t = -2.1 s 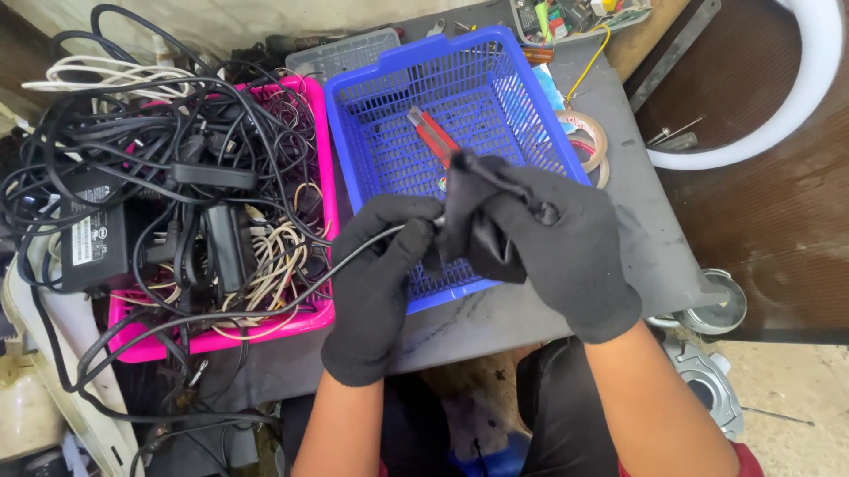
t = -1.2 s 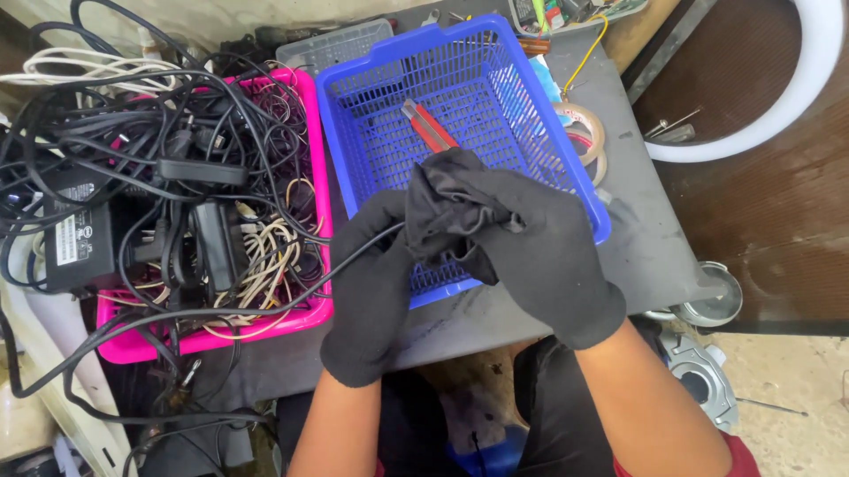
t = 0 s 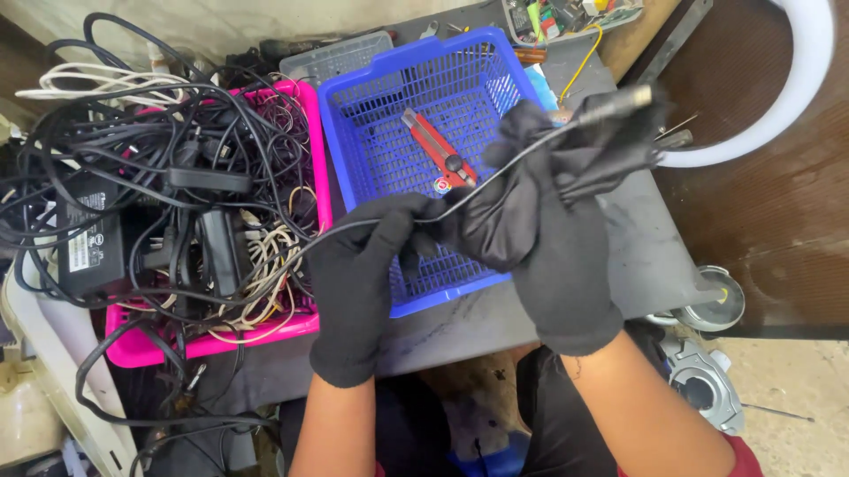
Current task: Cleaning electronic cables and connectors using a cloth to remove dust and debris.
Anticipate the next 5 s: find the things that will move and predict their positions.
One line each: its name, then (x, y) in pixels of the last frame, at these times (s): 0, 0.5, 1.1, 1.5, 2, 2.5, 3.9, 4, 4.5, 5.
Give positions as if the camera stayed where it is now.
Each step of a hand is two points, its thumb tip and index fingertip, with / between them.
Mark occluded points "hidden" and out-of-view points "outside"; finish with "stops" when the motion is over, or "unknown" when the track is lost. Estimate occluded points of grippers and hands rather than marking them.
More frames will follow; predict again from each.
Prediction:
black cleaning cloth: (537, 179) (501, 201) (493, 211) (561, 177) (535, 185) (502, 186) (518, 190) (494, 193) (508, 190) (518, 185)
black cable with metal connector: (338, 229) (331, 258) (344, 240) (384, 247) (450, 212) (442, 222) (300, 205) (305, 201) (412, 203) (433, 197)
left hand: (400, 212)/(422, 208) (420, 224)/(434, 211) (389, 215)/(401, 191) (374, 273)/(457, 287) (439, 241)/(440, 205) (457, 242)/(455, 225) (428, 230)/(421, 213) (428, 234)/(437, 211) (392, 207)/(382, 187) (406, 219)/(399, 188)
right hand: (535, 162)/(503, 157) (476, 191)/(471, 168) (482, 184)/(461, 155) (575, 153)/(567, 132) (517, 174)/(494, 147) (477, 176)/(454, 166) (515, 183)/(495, 152) (478, 179)/(453, 159) (519, 163)/(490, 142) (518, 173)/(483, 151)

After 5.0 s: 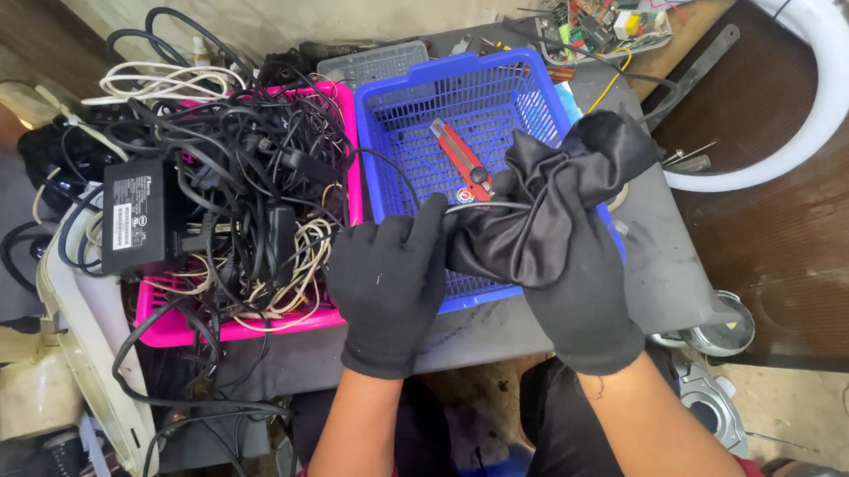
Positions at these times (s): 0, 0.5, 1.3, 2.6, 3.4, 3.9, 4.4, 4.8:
black cleaning cloth: (554, 199) (559, 204) (515, 220) (434, 254) (447, 264) (471, 249) (472, 250) (521, 233)
black cable with metal connector: (471, 205) (492, 201) (622, 135) (574, 166) (560, 205) (491, 119) (286, 135) (315, 159)
left hand: (443, 225)/(438, 194) (446, 230)/(456, 197) (466, 236)/(469, 207) (406, 210)/(422, 198) (405, 215)/(416, 196) (370, 207)/(386, 191) (424, 217)/(448, 217) (462, 235)/(460, 215)
right hand: (557, 187)/(521, 164) (573, 193)/(546, 165) (516, 193)/(496, 198) (455, 268)/(433, 188) (480, 264)/(440, 228) (482, 252)/(456, 218) (494, 270)/(472, 217) (518, 207)/(510, 191)

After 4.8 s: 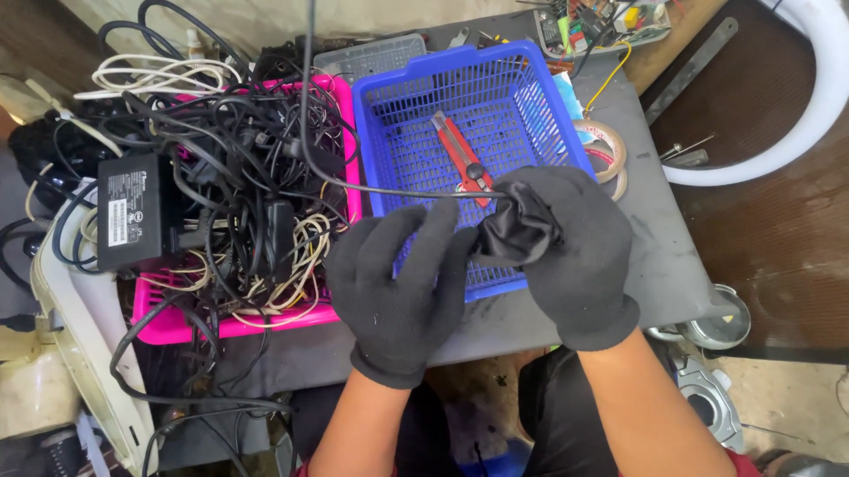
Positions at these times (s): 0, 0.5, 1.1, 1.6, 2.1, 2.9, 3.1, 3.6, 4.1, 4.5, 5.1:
black cleaning cloth: (520, 225) (505, 224) (524, 237) (493, 258) (504, 230) (636, 190) (639, 185) (647, 211) stops
black cable with metal connector: (312, 152) (347, 132) (342, 118) (394, 144) (396, 158) (414, 147) (416, 149) (422, 212) (442, 182) (414, 188) (458, 194)
left hand: (461, 229)/(459, 208) (413, 212)/(431, 202) (366, 221)/(392, 197) (465, 207)/(491, 200) (403, 196)/(428, 204) (425, 185)/(455, 210) (432, 186)/(463, 211) (501, 230)/(516, 224) (501, 227)/(494, 253) (475, 213)/(475, 203) (487, 227)/(488, 208)
right hand: (517, 200)/(509, 184) (504, 217)/(493, 188) (518, 224)/(495, 185) (485, 245)/(482, 224) (513, 244)/(494, 202) (629, 176)/(630, 193) (629, 171)/(637, 210) (477, 219)/(458, 189) (488, 152)/(459, 155) (465, 206)/(438, 164) (489, 188)/(460, 176)

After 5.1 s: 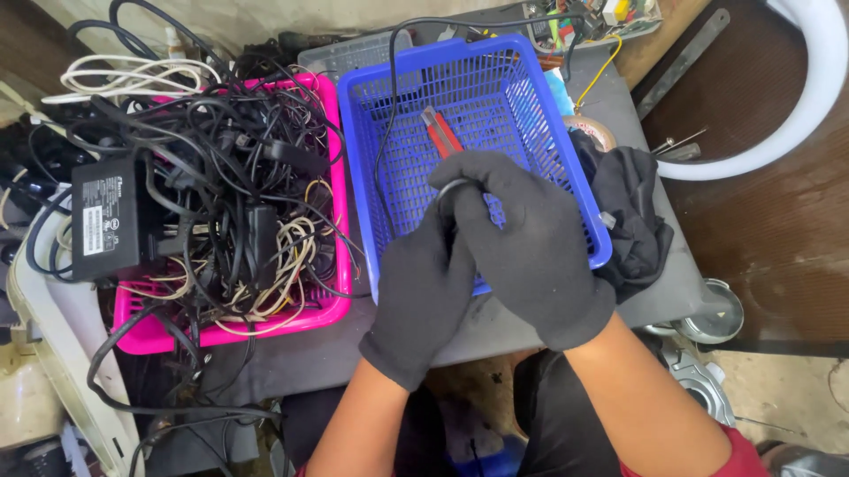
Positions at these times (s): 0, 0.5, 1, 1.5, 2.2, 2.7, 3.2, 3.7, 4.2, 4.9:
black cable with metal connector: (440, 192) (358, 178) (446, 135) (450, 204) (451, 181) (449, 198) (463, 202) (463, 208) (467, 195) (442, 198)
left hand: (471, 225)/(473, 205) (390, 205)/(424, 241) (435, 215)/(442, 206) (472, 220)/(468, 180) (429, 199)/(447, 219) (450, 212)/(451, 234) (476, 232)/(478, 237) (482, 231)/(498, 234) (475, 213)/(455, 261) (465, 220)/(468, 258)
right hand: (470, 186)/(441, 175) (433, 251)/(417, 177) (483, 189)/(484, 191) (490, 207)/(471, 196) (496, 179)/(470, 155) (457, 198)/(429, 155) (467, 175)/(430, 178) (463, 161)/(400, 174) (476, 169)/(413, 184) (473, 189)/(455, 177)

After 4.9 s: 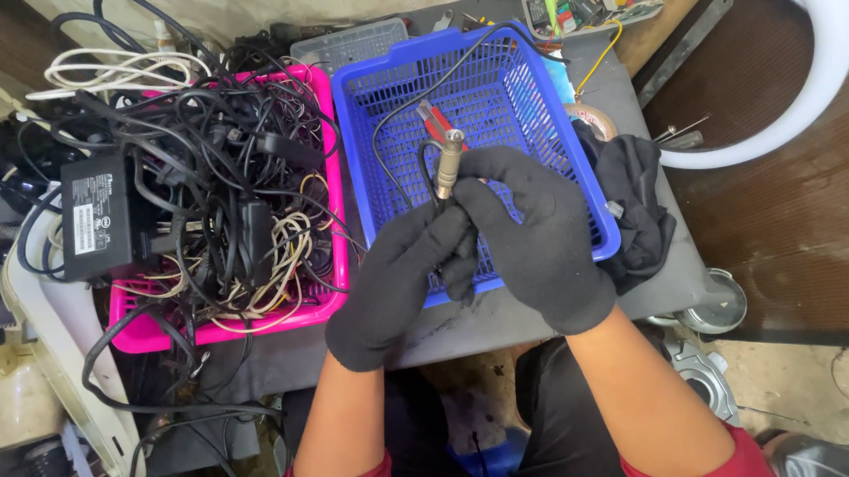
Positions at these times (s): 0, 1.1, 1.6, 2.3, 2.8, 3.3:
black cable with metal connector: (438, 192) (443, 190) (340, 184) (417, 188) (384, 250) (441, 200)
left hand: (461, 214)/(465, 254) (451, 209)/(460, 227) (351, 198)/(382, 209) (408, 197)/(428, 218) (280, 187)/(322, 185) (430, 212)/(446, 235)
right hand: (469, 182)/(451, 170) (463, 187)/(418, 156) (450, 239)/(436, 219) (444, 226)/(444, 213) (488, 209)/(482, 205) (459, 195)/(467, 166)

